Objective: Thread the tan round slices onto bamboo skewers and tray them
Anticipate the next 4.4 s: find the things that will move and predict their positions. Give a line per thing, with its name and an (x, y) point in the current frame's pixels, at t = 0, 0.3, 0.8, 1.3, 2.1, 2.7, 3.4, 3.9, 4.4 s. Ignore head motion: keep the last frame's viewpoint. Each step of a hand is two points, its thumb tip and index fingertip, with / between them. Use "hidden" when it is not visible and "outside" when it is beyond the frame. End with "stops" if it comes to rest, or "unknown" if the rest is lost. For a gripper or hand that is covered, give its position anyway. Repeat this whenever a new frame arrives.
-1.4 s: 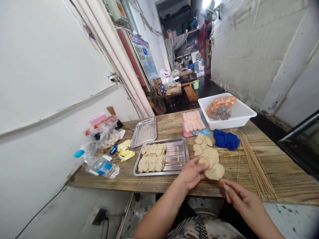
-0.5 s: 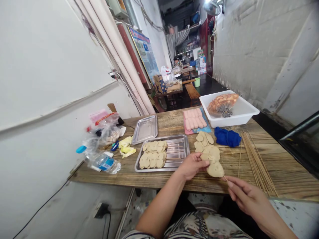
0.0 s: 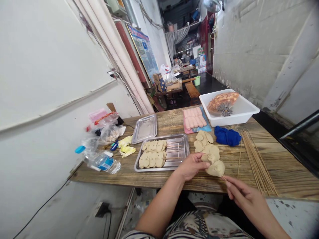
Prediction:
bamboo skewer with tan slices: (215, 168) (214, 170) (214, 172) (234, 163) (242, 163) (243, 167) (218, 175) (217, 174) (217, 173)
tan round slice: (200, 137) (200, 137) (200, 137) (200, 137) (204, 136) (216, 143) (199, 141) (198, 141) (201, 142)
left hand: (211, 166)/(213, 158) (206, 157)/(210, 158) (212, 165)/(211, 159) (204, 152)/(205, 149) (217, 151)/(220, 145) (215, 141)/(212, 140) (197, 141)/(196, 138) (198, 141)/(196, 138) (202, 143)/(199, 138)
right hand: (227, 184)/(220, 178) (226, 187)/(219, 180) (226, 186)/(218, 181) (243, 178)/(237, 174) (256, 180)/(250, 176) (256, 185)/(248, 180) (231, 192)/(223, 188) (230, 191)/(223, 187) (230, 189)/(222, 184)

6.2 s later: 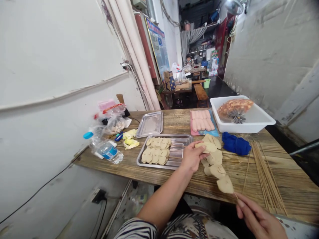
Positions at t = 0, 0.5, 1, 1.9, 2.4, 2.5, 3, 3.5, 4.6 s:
tan round slice: (207, 147) (207, 148) (209, 150) (213, 150) stops
left hand: (206, 146)/(203, 143) (207, 146)/(204, 145) (209, 148)/(206, 147) (212, 150)/(209, 147) (209, 146)/(207, 148) (209, 146)/(207, 148) (211, 147)/(207, 147) (208, 146)/(207, 148) (209, 148)/(209, 146)

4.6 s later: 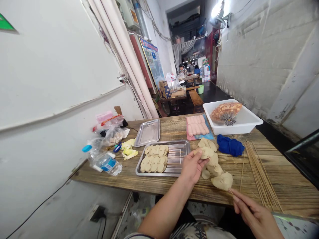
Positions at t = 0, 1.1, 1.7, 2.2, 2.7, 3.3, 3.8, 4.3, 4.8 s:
bamboo skewer with tan slices: (221, 179) (220, 182) (219, 175) (217, 175) (214, 178) (211, 180) (213, 176) (215, 175) (215, 174)
tan round slice: (206, 153) (209, 156) (210, 155) (206, 158) (206, 159) (203, 161) (206, 158) (208, 158) (209, 158)
left hand: (203, 151)/(203, 149) (206, 153)/(203, 151) (206, 153)/(205, 149) (210, 163)/(209, 162) (200, 155)/(203, 156) (200, 156)/(202, 155) (201, 155)/(205, 155) (204, 159)/(204, 161) (206, 161)/(206, 163)
right hand: (234, 200)/(227, 189) (233, 202)/(225, 193) (233, 194)/(226, 185) (228, 189)/(221, 183) (225, 193)/(217, 188) (222, 195)/(215, 192) (226, 192)/(218, 187) stops

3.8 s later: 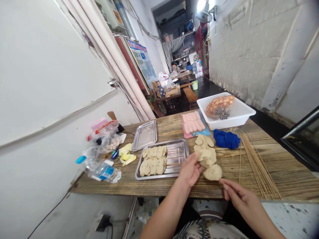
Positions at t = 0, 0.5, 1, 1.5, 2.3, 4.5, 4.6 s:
bamboo skewer with tan slices: (212, 171) (214, 170) (214, 169) (213, 169) (212, 171) hidden (245, 166)
tan round slice: (203, 155) (206, 154) (206, 154) (205, 153) (204, 156) hidden (237, 149)
left hand: (198, 152)/(202, 152) (201, 156)/(202, 158) (203, 158)/(204, 159) (194, 152)/(201, 154) (205, 156)/(204, 153) (198, 148)/(201, 148) (199, 148)/(199, 149)

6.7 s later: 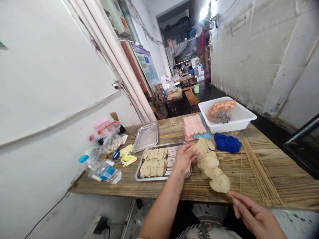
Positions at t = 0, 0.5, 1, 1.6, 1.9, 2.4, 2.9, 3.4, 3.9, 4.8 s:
left hand: (197, 149)/(193, 145) (199, 150)/(195, 147) (199, 151)/(195, 146) (200, 153)/(195, 146) (200, 151)/(194, 145) (199, 151)/(197, 148) (201, 152)/(200, 150) (200, 151)/(200, 149) (202, 152)/(201, 149) (203, 154)/(201, 147)
right hand: (233, 201)/(224, 194) (232, 201)/(224, 193) (232, 201)/(224, 193) (231, 199)/(223, 191) (233, 202)/(224, 193) (236, 201)/(226, 192) (235, 198)/(226, 189) (235, 199)/(227, 191) (233, 198)/(225, 189) (232, 195)/(225, 187)

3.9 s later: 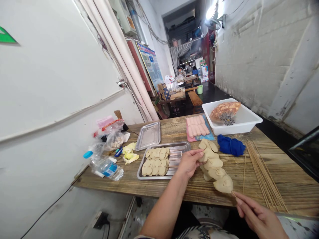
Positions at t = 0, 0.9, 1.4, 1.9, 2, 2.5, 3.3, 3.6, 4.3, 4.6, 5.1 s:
bamboo skewer with tan slices: (221, 181) (220, 179) (220, 178) (220, 179) (221, 179) (220, 173) (182, 159) (159, 154) (160, 164) stops
tan round slice: (213, 164) (210, 163) (212, 161) (212, 163) (212, 163) (213, 158) (167, 153) (147, 153) (149, 163) stops
tan round slice: (206, 155) (206, 153) (208, 153) (207, 153) (208, 154) (210, 147) (162, 148) (141, 150) (143, 163) stops
left hand: (205, 154)/(204, 151) (207, 156)/(204, 148) (206, 153)/(205, 149) (204, 151)/(204, 151) (206, 151)/(206, 152) (204, 149)/(208, 149) (154, 166)/(156, 164) (127, 183)/(130, 181) (155, 176)/(151, 162) (158, 176)/(154, 162) (158, 175)/(156, 161)
right hand: (236, 201)/(228, 192) (236, 199)/(228, 191) (237, 199)/(228, 191) (237, 201)/(229, 195) (236, 202)/(228, 196) (235, 195)/(227, 186) (196, 171)/(195, 167) (170, 157)/(170, 157) (170, 166)/(171, 168) stops

